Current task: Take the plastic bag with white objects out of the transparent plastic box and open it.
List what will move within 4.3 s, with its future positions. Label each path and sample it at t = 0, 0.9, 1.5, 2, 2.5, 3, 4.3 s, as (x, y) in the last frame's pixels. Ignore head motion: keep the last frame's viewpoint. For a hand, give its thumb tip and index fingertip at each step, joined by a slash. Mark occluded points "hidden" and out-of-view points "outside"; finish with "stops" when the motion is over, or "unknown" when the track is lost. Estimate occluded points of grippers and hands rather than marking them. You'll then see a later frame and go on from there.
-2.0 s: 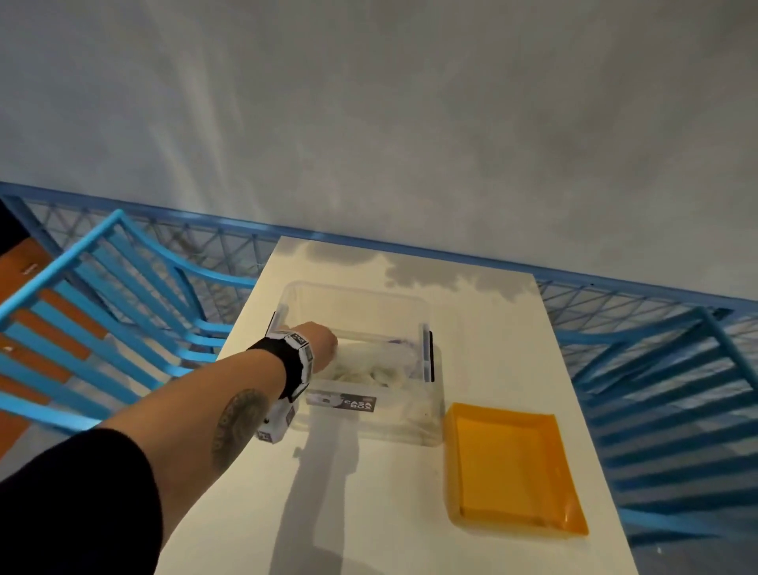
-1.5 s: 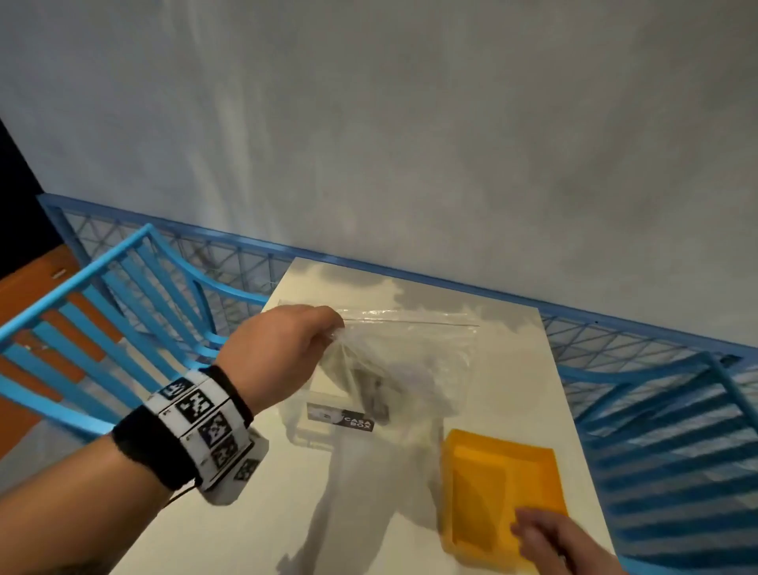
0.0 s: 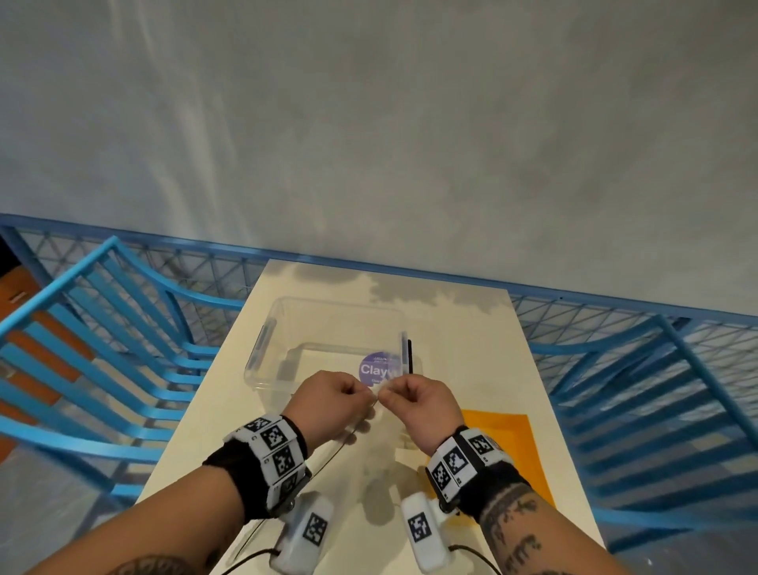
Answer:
clear plastic zip bag: (370, 445) (381, 455) (389, 456) (374, 466) (360, 478) (344, 492) (343, 496)
left hand: (371, 396)/(371, 407) (375, 407)/(379, 416) (382, 393)/(383, 402) (375, 418)/(365, 435) (370, 421)/(361, 436) (364, 422)/(353, 439) (325, 468)/(319, 461)
right hand: (377, 393)/(383, 394) (394, 401)/(395, 418) (389, 410)/(398, 426) (394, 415)/(392, 421) (369, 434)/(376, 443) (365, 440)/(371, 445) (376, 449)/(375, 450)

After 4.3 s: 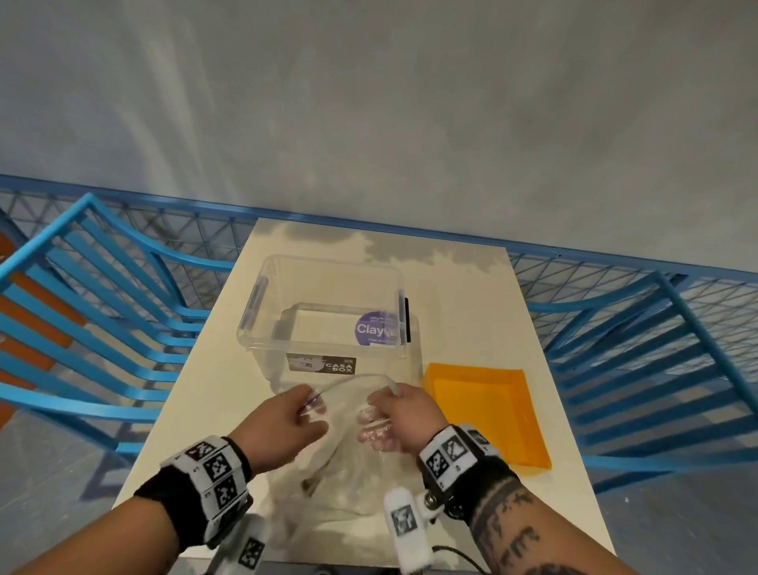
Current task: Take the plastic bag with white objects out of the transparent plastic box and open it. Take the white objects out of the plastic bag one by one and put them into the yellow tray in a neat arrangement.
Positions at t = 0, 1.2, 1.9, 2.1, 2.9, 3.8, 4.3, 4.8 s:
clear plastic zip bag: (341, 451) (350, 408) (355, 416) (360, 390) stops
yellow tray: (486, 414) (486, 414) (486, 414) (487, 414) (475, 426) stops
small white piece: hidden hidden hidden hidden hidden (425, 382) (441, 404) (426, 392)
left hand: (323, 424)/(317, 417) (326, 394)/(320, 385) (329, 439)/(333, 412) (345, 425)/(342, 414) (339, 399)/(329, 407) (402, 362)/(407, 361) (433, 395)/(427, 402) (424, 406)/(418, 408)
right hand: (374, 404)/(373, 405) (376, 403)/(392, 406) (389, 421)/(384, 401) (444, 451)/(435, 427) (435, 487)/(433, 490) (432, 379)/(434, 384) (437, 411)/(445, 414) (421, 397)/(425, 398)

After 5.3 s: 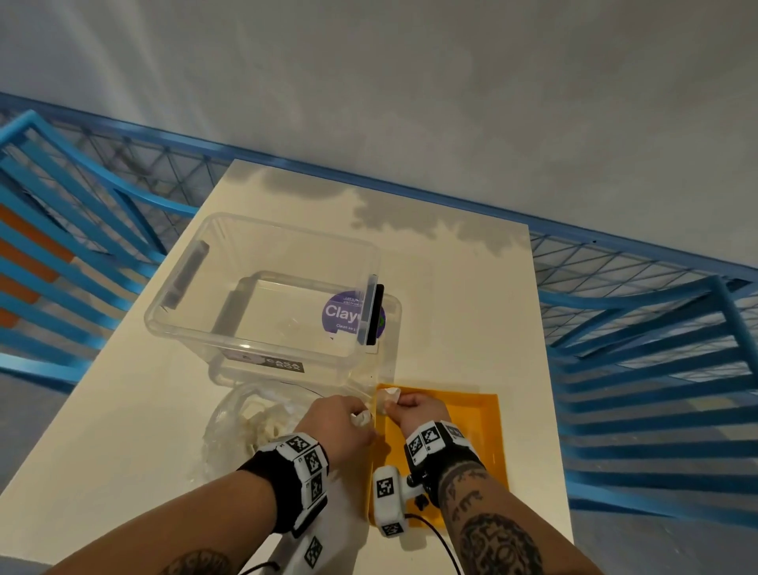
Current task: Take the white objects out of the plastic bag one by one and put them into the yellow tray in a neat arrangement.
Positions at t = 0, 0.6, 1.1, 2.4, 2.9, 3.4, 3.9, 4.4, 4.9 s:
small white piece: hidden (396, 410) (421, 398) (387, 424) (387, 412) stops
small white piece: hidden hidden hidden hidden hidden hidden (395, 405) (416, 411) (396, 451)
left hand: (379, 429)/(370, 422) (412, 425)/(398, 422) (390, 404)/(401, 404) (377, 437)/(373, 425) (377, 442)/(368, 431) (384, 434)/(367, 418) (401, 420)/(393, 419) (419, 428)/(408, 427) (372, 416)/(363, 419)
right hand: (385, 402)/(394, 402) (400, 403)/(397, 404) (436, 380)/(437, 388) (383, 414)/(388, 420) (394, 400)/(405, 403) (381, 418)/(396, 428) (404, 413)/(401, 404) (423, 409)/(425, 400) (398, 441)/(405, 441)

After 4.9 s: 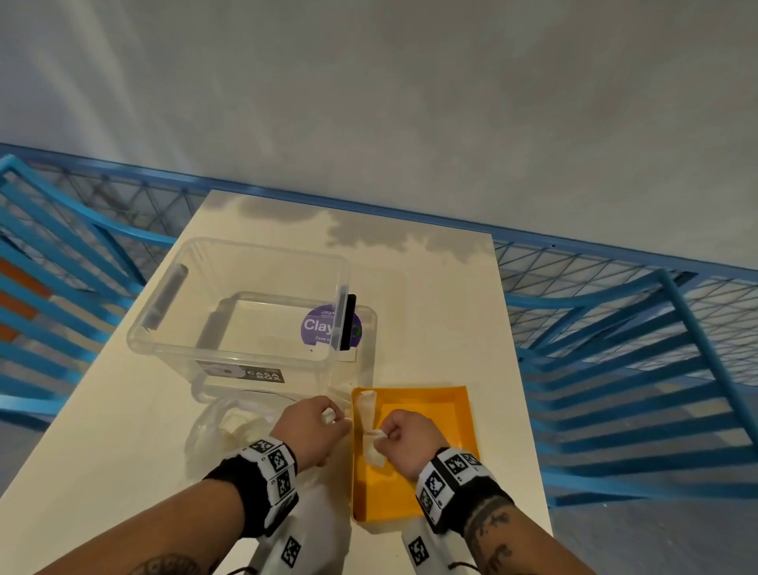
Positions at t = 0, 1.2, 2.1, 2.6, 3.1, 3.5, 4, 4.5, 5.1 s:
small white piece: (374, 449) (367, 423) stops
small white piece: hidden (348, 413) (385, 429) (369, 461) (367, 439) stops
small white piece: hidden hidden (352, 434) (323, 430) (326, 427) (342, 420) (374, 424) (372, 472) (364, 445)
left hand: (350, 417)/(341, 420) (353, 431)/(356, 414) (384, 446)/(374, 442) (343, 441)/(342, 439) (343, 450)/(343, 435) (352, 449)/(357, 420) (376, 439)/(364, 440) (356, 441)/(357, 416) (356, 440)/(353, 414)
right hand: (376, 440)/(382, 438) (375, 406)/(377, 409) (390, 414)/(395, 413) (365, 456)/(369, 454) (362, 435)/(370, 430) (353, 414)/(356, 407) (373, 427)/(378, 427) (374, 465)/(373, 459) (367, 437)/(381, 425)

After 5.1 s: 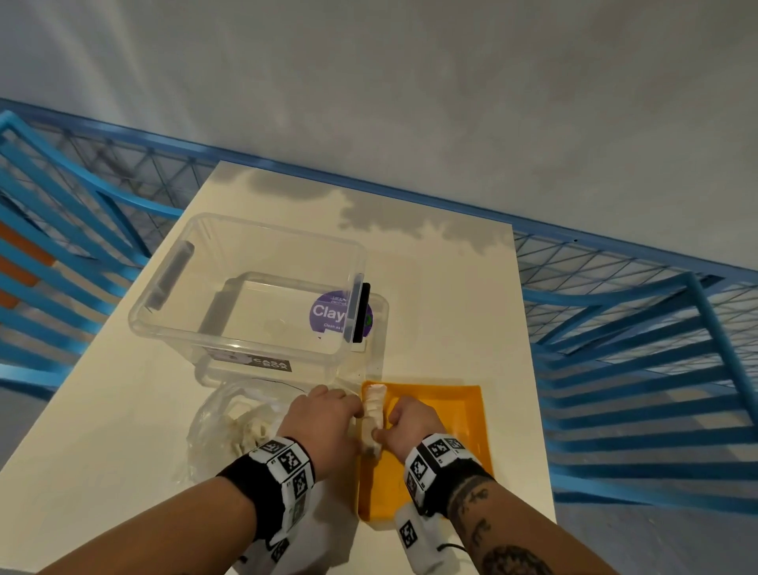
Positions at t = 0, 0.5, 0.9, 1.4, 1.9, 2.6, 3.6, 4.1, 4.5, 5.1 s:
small white piece: hidden hidden hidden hidden hidden hidden (369, 405) (385, 404) (384, 462) (374, 456)
small white piece: hidden hidden hidden hidden hidden hidden (352, 406) (370, 399) (331, 396) (336, 401)
left hand: (365, 436)/(362, 408) (288, 395)/(291, 405) (287, 446)/(275, 413) (275, 427)/(261, 433) (276, 439)/(271, 428) (257, 421)/(264, 426) (361, 425)/(361, 417) (385, 415)/(383, 414) (347, 402)/(344, 409) (349, 409)/(341, 418)
right hand: (375, 432)/(390, 421) (399, 447)/(409, 449) (375, 507)/(393, 523) (373, 511)/(391, 513) (371, 512)/(394, 513) (370, 517)/(392, 516) (365, 430)/(368, 417) (386, 424)/(390, 415) (389, 458)/(391, 457) (369, 444)/(377, 443)

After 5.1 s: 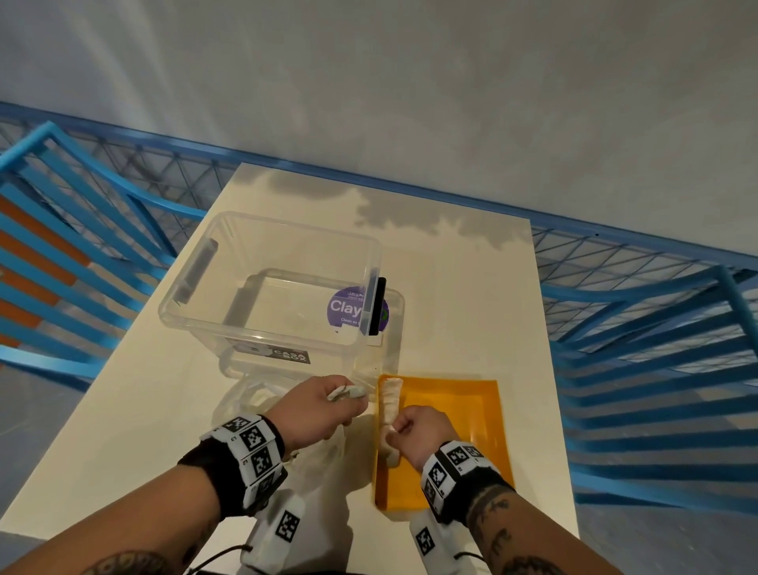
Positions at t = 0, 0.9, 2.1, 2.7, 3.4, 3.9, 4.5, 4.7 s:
small white piece: (353, 391) (405, 400) (389, 464) (389, 474) (389, 474) (389, 474) hidden hidden
small white piece: hidden hidden (362, 410) (368, 409) (382, 403) (405, 438) (392, 487) (392, 487)
small white piece: hidden (368, 386) (355, 407) (360, 404) (356, 405) (342, 410) (342, 412) (349, 413)
left hand: (366, 399)/(357, 407) (398, 389)/(392, 401) (377, 414)/(369, 404) (380, 416)/(376, 407) (390, 417)/(389, 410) (358, 424)/(360, 410) (352, 418)/(347, 419) (360, 433)/(357, 427)
right hand: (385, 435)/(393, 434) (408, 412)/(410, 413) (384, 450)/(394, 448) (393, 480)/(410, 496) (398, 395)/(401, 404) (406, 432)/(402, 431) (387, 470)/(393, 471) (385, 466)/(390, 457)

